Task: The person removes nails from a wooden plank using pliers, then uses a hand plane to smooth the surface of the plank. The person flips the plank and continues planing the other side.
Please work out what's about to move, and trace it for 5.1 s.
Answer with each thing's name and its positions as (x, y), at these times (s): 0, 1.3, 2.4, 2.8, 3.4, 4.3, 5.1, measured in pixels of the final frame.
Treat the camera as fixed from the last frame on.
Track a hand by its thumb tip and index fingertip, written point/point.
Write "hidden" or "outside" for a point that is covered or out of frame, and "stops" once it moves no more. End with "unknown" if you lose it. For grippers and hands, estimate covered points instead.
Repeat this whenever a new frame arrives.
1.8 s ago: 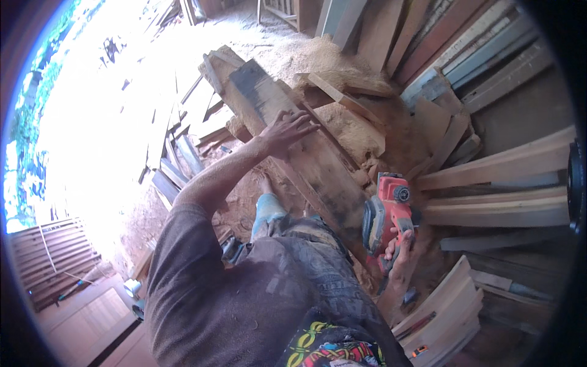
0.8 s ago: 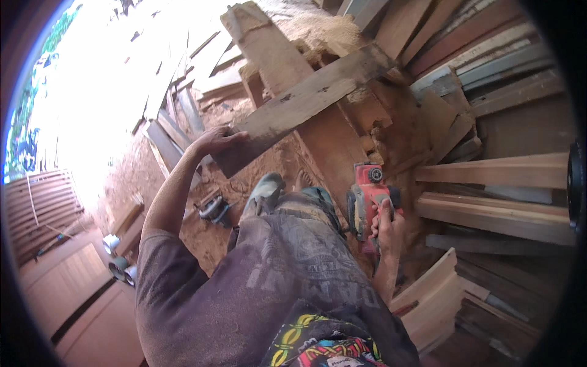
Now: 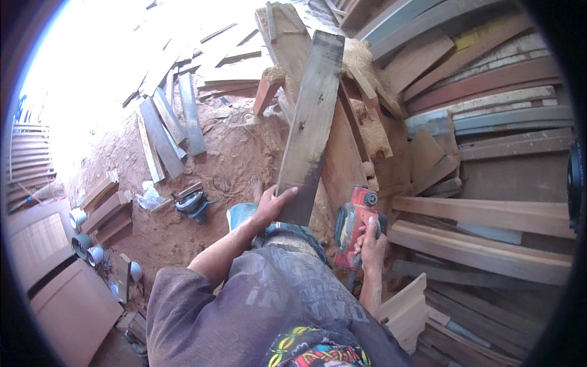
weathered wooden plank: (312, 124) (319, 96) (318, 135) (315, 127) (314, 106) (319, 120) (319, 111)
red electric hand planer: (360, 228) (362, 221) (372, 234) (362, 226) (348, 152) (324, 75) (333, 172)
left hand: (293, 190)/(293, 189) (338, 199)/(340, 149) (333, 226)/(305, 179) (314, 214)/(299, 170) (318, 187)/(297, 147) (318, 186)/(302, 150) (233, 203)/(232, 202)
right hand: (371, 218)/(361, 232) (368, 215)/(359, 224) (390, 233)/(372, 239) (377, 230)/(368, 241) (363, 147)/(359, 167) (339, 57)/(326, 73) (346, 175)/(342, 194)

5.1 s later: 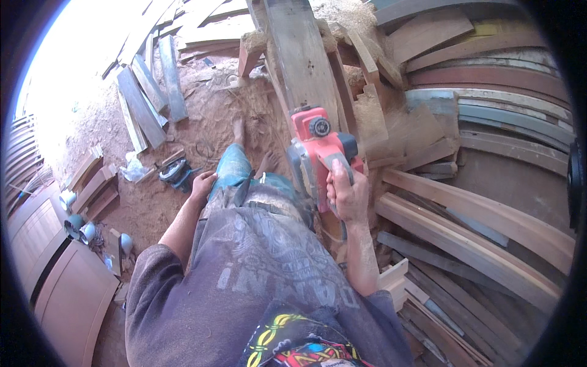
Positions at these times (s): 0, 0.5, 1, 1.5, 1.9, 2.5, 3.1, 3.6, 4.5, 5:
weathered wooden plank: (309, 92) (309, 92) (309, 92) (315, 85) (304, 55) (305, 44) (301, 71) (301, 71) (301, 71) (312, 84)
red electric hand planer: (321, 158) (299, 40) (335, 150) (341, 169) (330, 81) outside (330, 196) (316, 138) (298, 16) (345, 201)
left hand: (216, 174)/(215, 172) (192, 138)/(194, 138) (260, 68)/(252, 59) (279, 68)/(268, 51) (281, 81)/(270, 61) (286, 87)/(274, 66) (211, 120)/(202, 113) (206, 164)/(205, 164) (194, 125)/(194, 124) (281, 63)/(268, 47)
right hand: (336, 163)/(329, 182) (311, 8)/(301, 31) (353, 158)/(341, 174) (356, 179)/(348, 196) (346, 79)/(340, 103) outside (339, 214)/(335, 222) (333, 142)/(330, 164) outside/(300, 1) (361, 216)/(353, 231)

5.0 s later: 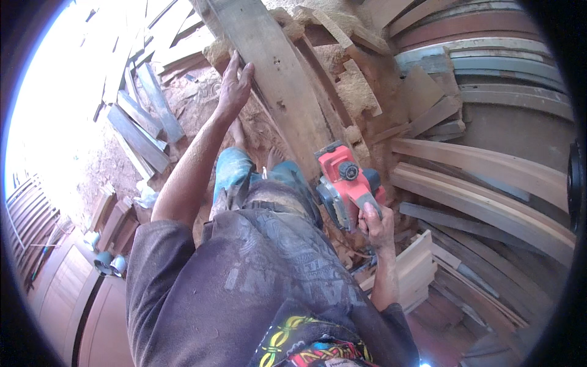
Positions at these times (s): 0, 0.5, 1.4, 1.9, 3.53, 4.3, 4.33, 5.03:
weathered wooden plank: (280, 81) (272, 74) (275, 71) (280, 81) (280, 81) (272, 110) (269, 110) (290, 157)
red electric hand planer: (349, 188) (322, 116) outside (334, 190) (257, 11) (385, 206) (383, 207) (353, 189)
left hand: (252, 63)/(236, 51) (251, 71)/(237, 53) (258, 77)/(242, 60) (209, 116)/(199, 110) (210, 147)/(210, 148) (289, 179)/(286, 177) (283, 180)/(282, 179) (257, 274)/(283, 188)
right hand: (366, 201)/(362, 217) (339, 114)/(338, 138) outside (346, 206)/(343, 210) outside/(270, 6) (403, 210)/(386, 209) (402, 211)/(384, 210) (361, 187)/(354, 192)

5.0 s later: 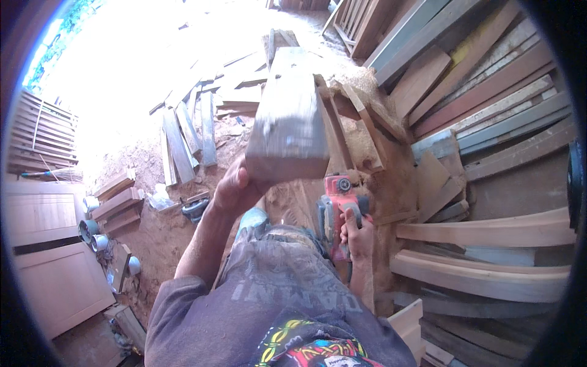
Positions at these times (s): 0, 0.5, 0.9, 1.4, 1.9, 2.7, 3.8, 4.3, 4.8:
weathered wooden plank: (291, 115) (290, 78) (277, 75) (311, 77) (305, 122) (312, 140) (312, 140) (310, 132) (304, 113)
red electric hand planer: (342, 213) (337, 216) (338, 214) (337, 216) (338, 227) (334, 226) (313, 138) (343, 211) (322, 115)
left hand: (236, 172)/(281, 147) (257, 111)/(284, 96) (236, 111)/(268, 93) (291, 107)/(313, 92) (307, 201)/(290, 148) (284, 219)/(266, 182) (254, 183)/(249, 180) (295, 126)/(286, 117) (296, 143)/(287, 125)
right hand: (349, 209)/(343, 220) (341, 211)/(336, 220) (343, 210)/(335, 222) (350, 208)/(337, 221) (349, 213)/(338, 224) (343, 234)/(339, 249) (319, 116)/(317, 138) (359, 219)/(354, 237) (332, 107)/(326, 123)

